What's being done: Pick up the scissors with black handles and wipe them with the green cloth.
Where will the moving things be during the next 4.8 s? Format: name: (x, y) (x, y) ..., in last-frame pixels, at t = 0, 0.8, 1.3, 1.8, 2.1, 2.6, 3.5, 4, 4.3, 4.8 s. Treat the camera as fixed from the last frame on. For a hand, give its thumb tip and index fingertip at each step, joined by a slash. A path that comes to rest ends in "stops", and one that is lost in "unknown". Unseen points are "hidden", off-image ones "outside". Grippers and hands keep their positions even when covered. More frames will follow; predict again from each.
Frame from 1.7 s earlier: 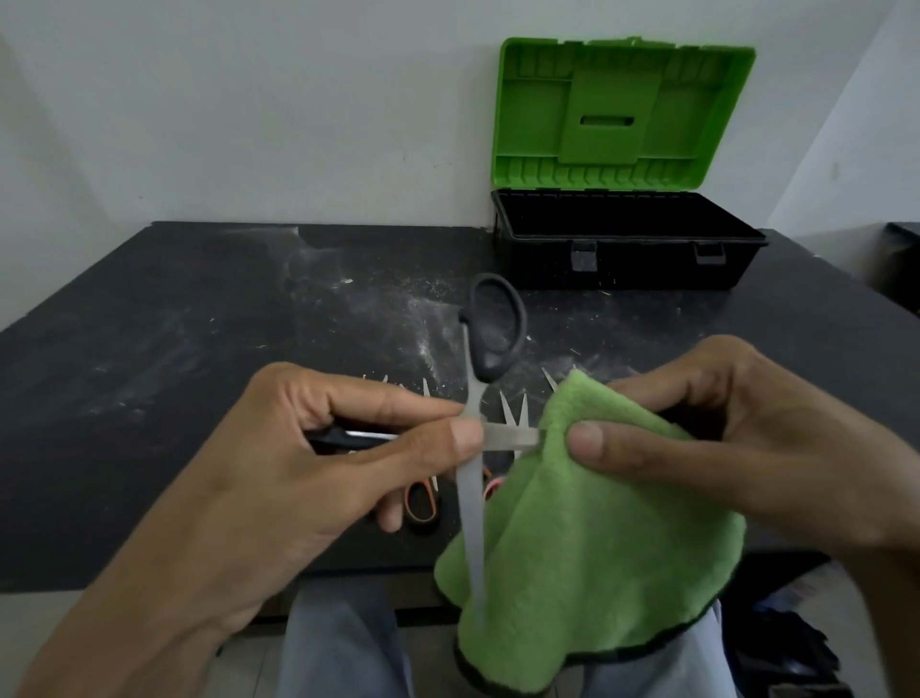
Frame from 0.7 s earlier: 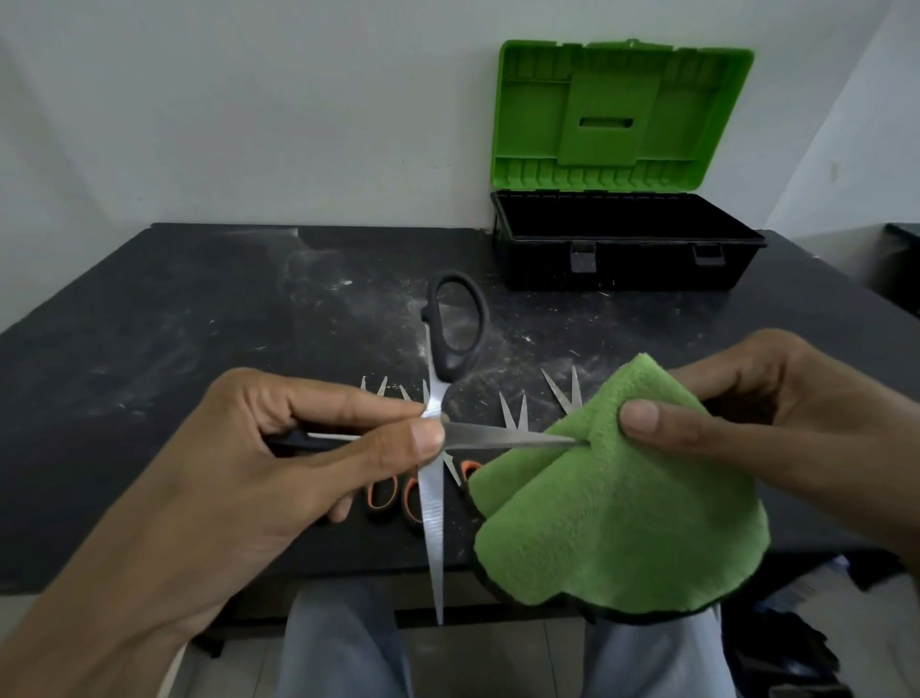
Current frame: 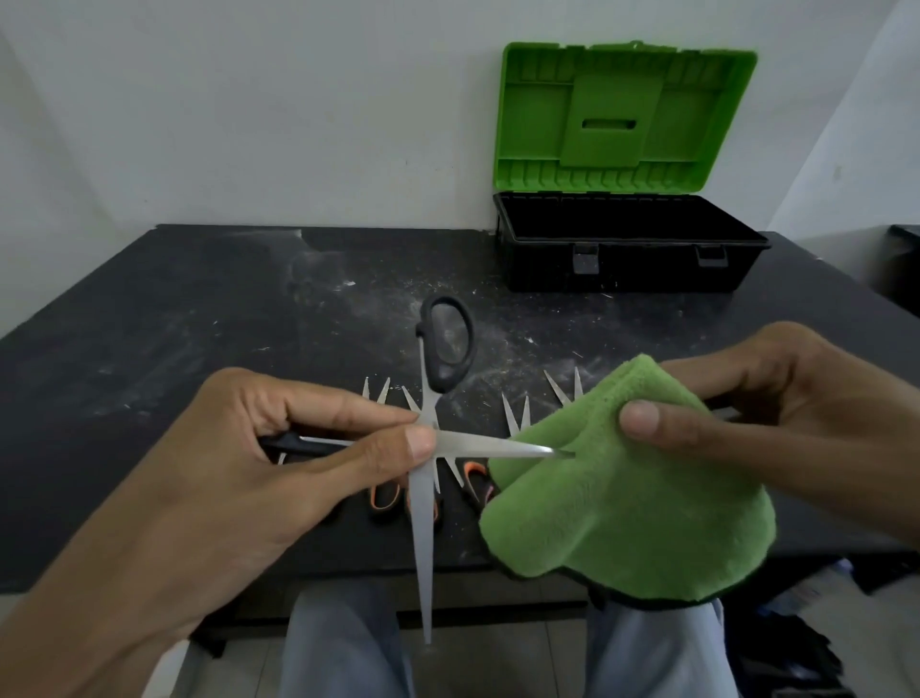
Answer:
black-handled scissors: (425, 438) (417, 413) (439, 427) (428, 413) (452, 418) (460, 433) (467, 398) (443, 396) (476, 402) (453, 407)
green cloth: (632, 492) (658, 503) (653, 509) (656, 494) (644, 503) (645, 555) (626, 509) (644, 480) (635, 462) (600, 507)
left hand: (450, 447)/(445, 426) (457, 429)/(450, 389) (464, 449)/(474, 414) (470, 437)/(461, 393) (496, 457)/(476, 402) (455, 454)/(469, 419) (477, 414)/(488, 430) (457, 405)/(457, 396) (497, 423)/(501, 387) (468, 415)/(479, 408)
right hand: (643, 423)/(595, 432) (646, 429)/(608, 437) (616, 424)/(589, 446) (640, 414)/(605, 432) (615, 424)/(583, 443) (562, 435)/(569, 486) (579, 424)/(556, 436) (667, 389)/(621, 405) (663, 376)/(618, 395) (576, 403)/(549, 423)

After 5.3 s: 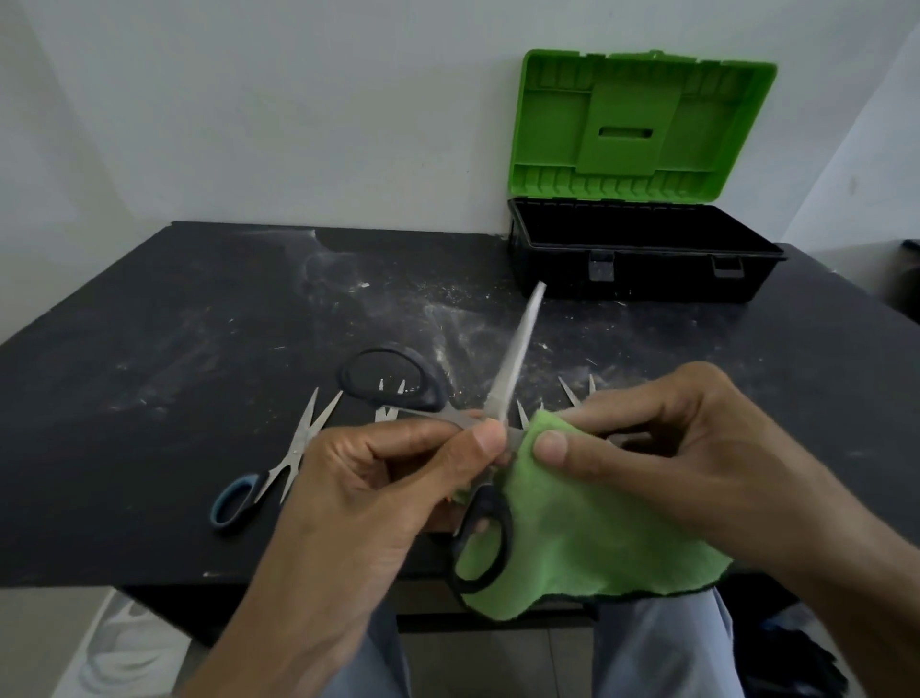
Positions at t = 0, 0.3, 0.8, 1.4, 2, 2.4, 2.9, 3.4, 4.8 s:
black-handled scissors: (489, 426) (470, 418) (481, 408) (453, 380) (503, 401) (502, 410) (485, 406) (495, 414) (481, 454)
green cloth: (582, 525) (577, 517) (580, 508) (639, 507) (612, 519) (606, 529) (619, 536) (629, 551) (684, 502)
left hand: (504, 439)/(519, 443) (484, 430)/(496, 436) (499, 422)/(514, 433) (468, 390)/(487, 399) (526, 414)/(539, 431) (529, 424)/(540, 435) (508, 419)/(521, 440) (521, 424)/(527, 446) (513, 486)/(520, 467)
right hand: (547, 446)/(514, 446) (557, 435)/(540, 436) (582, 439)/(550, 436) (653, 420)/(616, 430) (583, 429)/(555, 430) (564, 439)/(543, 443) (627, 443)/(597, 455) (651, 465)/(612, 465) (716, 422)/(677, 406)

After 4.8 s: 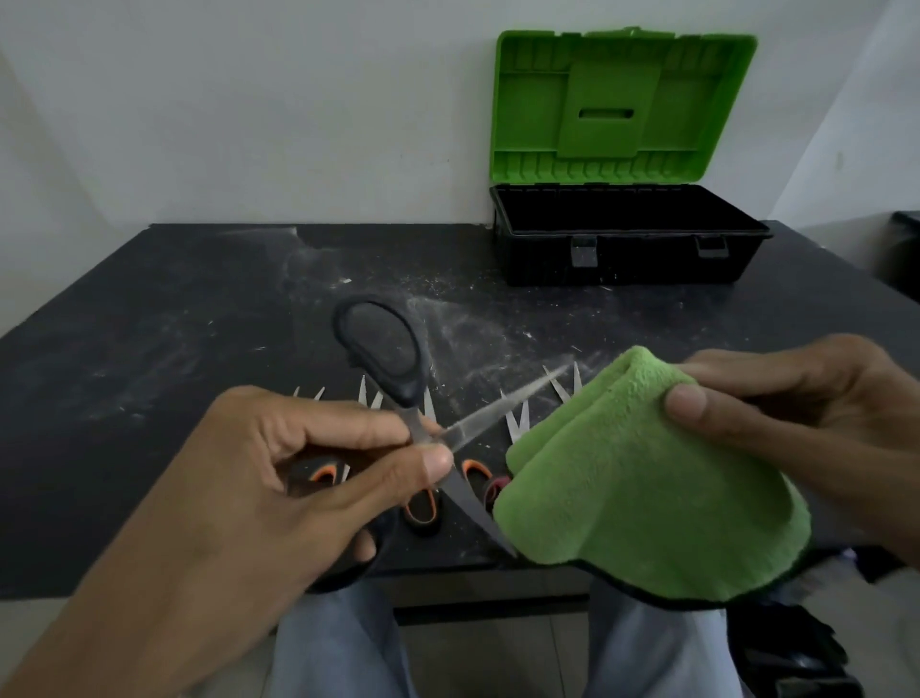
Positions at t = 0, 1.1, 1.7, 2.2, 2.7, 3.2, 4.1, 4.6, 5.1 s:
black-handled scissors: (434, 450) (485, 490) (473, 506) (459, 510) (459, 493) (468, 483) (467, 478) (475, 470) (451, 458)
green cloth: (650, 489) (595, 562) (610, 579) (610, 581) (617, 567) (590, 546) (562, 535) (560, 544) (614, 527)
left hand: (467, 481)/(474, 462) (513, 538)/(525, 500) (478, 551)/(493, 504) (477, 562)/(477, 516) (470, 549)/(476, 504) (471, 518)/(490, 491) (477, 510)/(480, 483) (510, 527)/(496, 479) (476, 497)/(470, 472)
right hand: (682, 406)/(641, 392) (537, 473)/(509, 479) (549, 485)/(520, 483) (536, 488)/(521, 501) (570, 473)/(552, 488) (548, 456)/(526, 467) (527, 444)/(506, 465) (514, 456)/(495, 468) (588, 428)/(561, 435)

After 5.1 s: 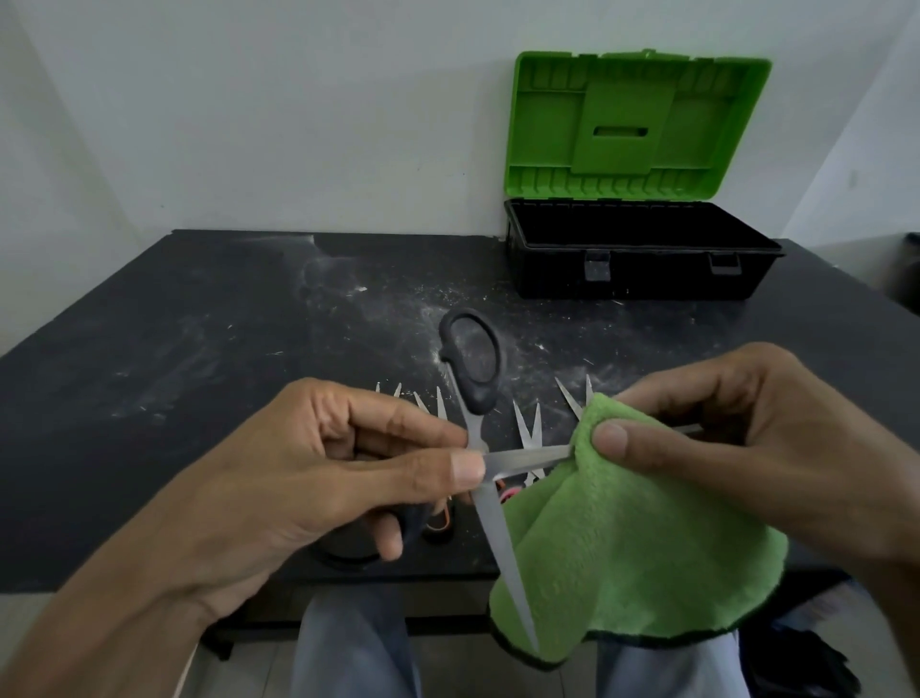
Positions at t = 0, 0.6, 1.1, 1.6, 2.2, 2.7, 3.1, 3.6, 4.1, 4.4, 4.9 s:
black-handled scissors: (477, 463) (486, 469) (475, 469) (443, 463) (472, 474) (464, 465) (445, 462) (464, 468) (481, 467) (478, 472) (428, 422)
green cloth: (635, 535) (634, 543) (628, 543) (662, 539) (634, 547) (652, 535) (664, 538) (646, 545) (630, 537) (634, 549) (740, 496)
left hand: (502, 502)/(494, 478) (515, 494)/(507, 494) (501, 494)/(494, 494) (455, 483)/(448, 488) (499, 490)/(493, 489) (483, 479)/(479, 481) (466, 483)/(460, 472) (491, 488)/(486, 485) (514, 486)/(508, 474) (510, 489)/(504, 477) (447, 429)/(452, 423)
right hand: (611, 439)/(583, 445) (613, 450)/(582, 462) (610, 439)/(577, 448) (681, 445)/(650, 461) (640, 458)/(603, 467) (656, 453)/(619, 460) (660, 428)/(639, 448) (642, 449)/(603, 460) (628, 450)/(592, 453) (611, 465)/(584, 469) (762, 373)/(735, 369)

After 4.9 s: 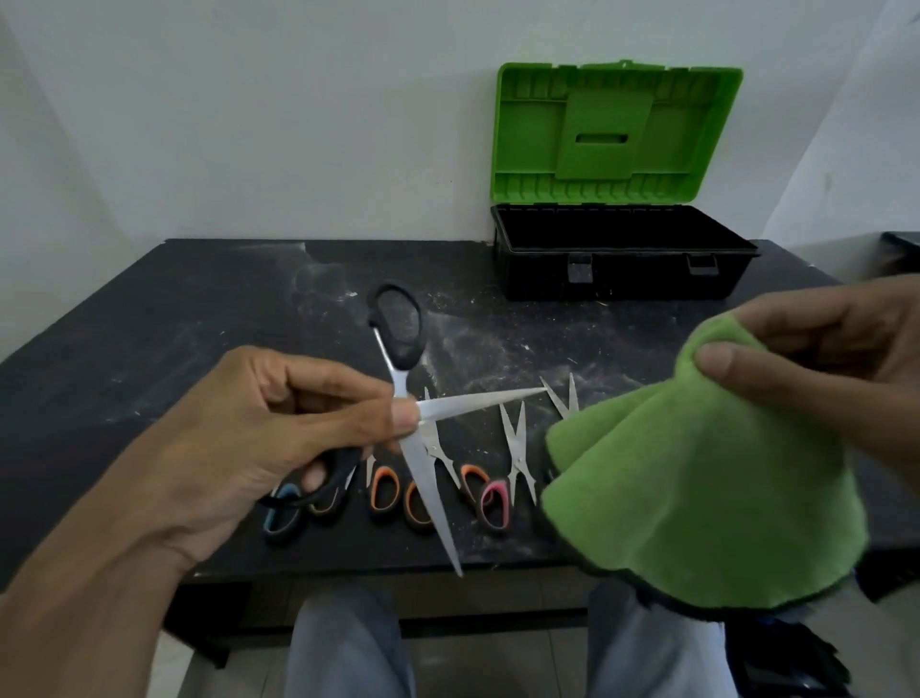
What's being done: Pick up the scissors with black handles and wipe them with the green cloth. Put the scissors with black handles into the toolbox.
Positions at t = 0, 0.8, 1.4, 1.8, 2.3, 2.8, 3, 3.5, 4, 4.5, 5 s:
black-handled scissors: (405, 413) (517, 360) (562, 323) (600, 283) (625, 241) (684, 203) (688, 204) (685, 226) hidden hidden hidden
green cloth: (707, 482) (745, 478) (726, 468) stops
left hand: (423, 419)/(428, 414) (532, 357)/(528, 361) (580, 322)/(528, 308) (547, 254)/(540, 273) (615, 253)/(611, 324) (678, 226)/(684, 264) (693, 214)/(683, 260) (609, 239)/(579, 247) (610, 242)/(575, 260) (603, 243)/(570, 231) (572, 365)/(551, 359)
right hand: (708, 361)/(683, 358) (675, 378)/(677, 404) (657, 349)/(650, 372) (633, 340)/(624, 332) (661, 259)/(643, 273) (684, 229)/(687, 244) (689, 225)/(691, 241) (700, 229)/(723, 213) (689, 254)/(703, 247) (671, 222)/(684, 230) (598, 363)/(603, 358)

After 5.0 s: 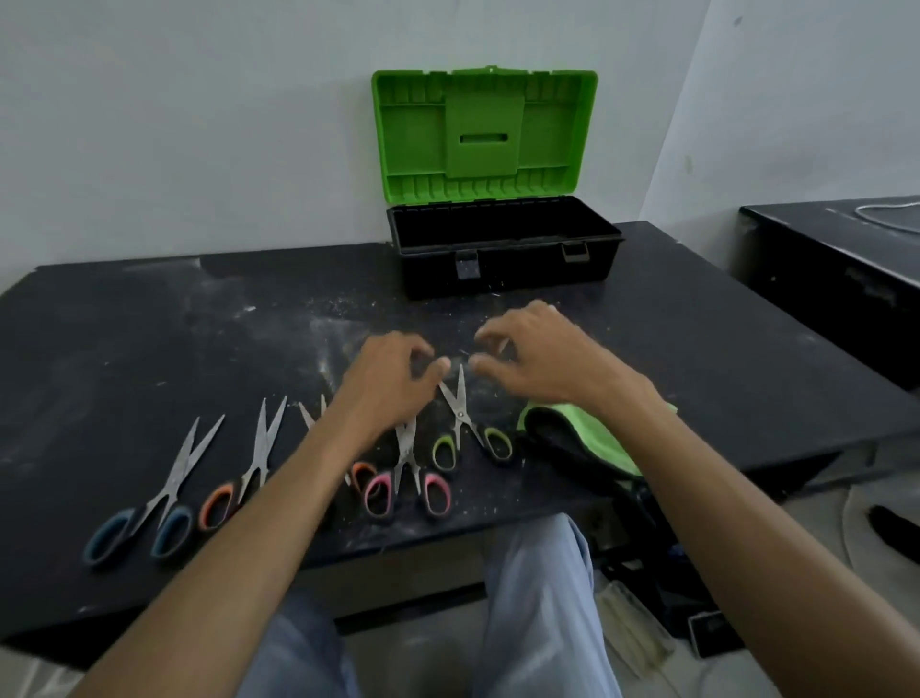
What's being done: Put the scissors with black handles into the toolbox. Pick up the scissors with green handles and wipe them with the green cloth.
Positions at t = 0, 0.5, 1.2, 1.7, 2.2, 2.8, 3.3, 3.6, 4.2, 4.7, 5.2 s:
green cloth: (589, 440) (589, 440) (589, 440) (604, 414) (581, 364) (515, 406) (476, 452) (441, 415) (460, 540) (459, 515) (424, 428)
green-handled scissors: (461, 414) (461, 414) (389, 406) (375, 400) (400, 407) (338, 397) (347, 372) (349, 389) (343, 472) (351, 442) (329, 368)
left hand: (449, 360)/(436, 356) (463, 471)/(441, 440) (373, 409)/(389, 409) (364, 395)/(377, 395) (396, 406)/(397, 398) (325, 392)/(325, 381) (324, 370)/(333, 362) (324, 390)/(332, 368) (322, 483)/(334, 456) (320, 453)/(333, 428) (268, 381)/(289, 359)
right hand: (464, 358)/(479, 351) (485, 451)/(506, 433) (404, 466)/(411, 433) (516, 419)/(566, 417) (561, 298)/(573, 347) (525, 254)/(562, 300) (412, 368)/(386, 420) (387, 388)/(396, 415) (375, 465)/(394, 504) (371, 426)/(377, 463) (298, 340)/(326, 382)

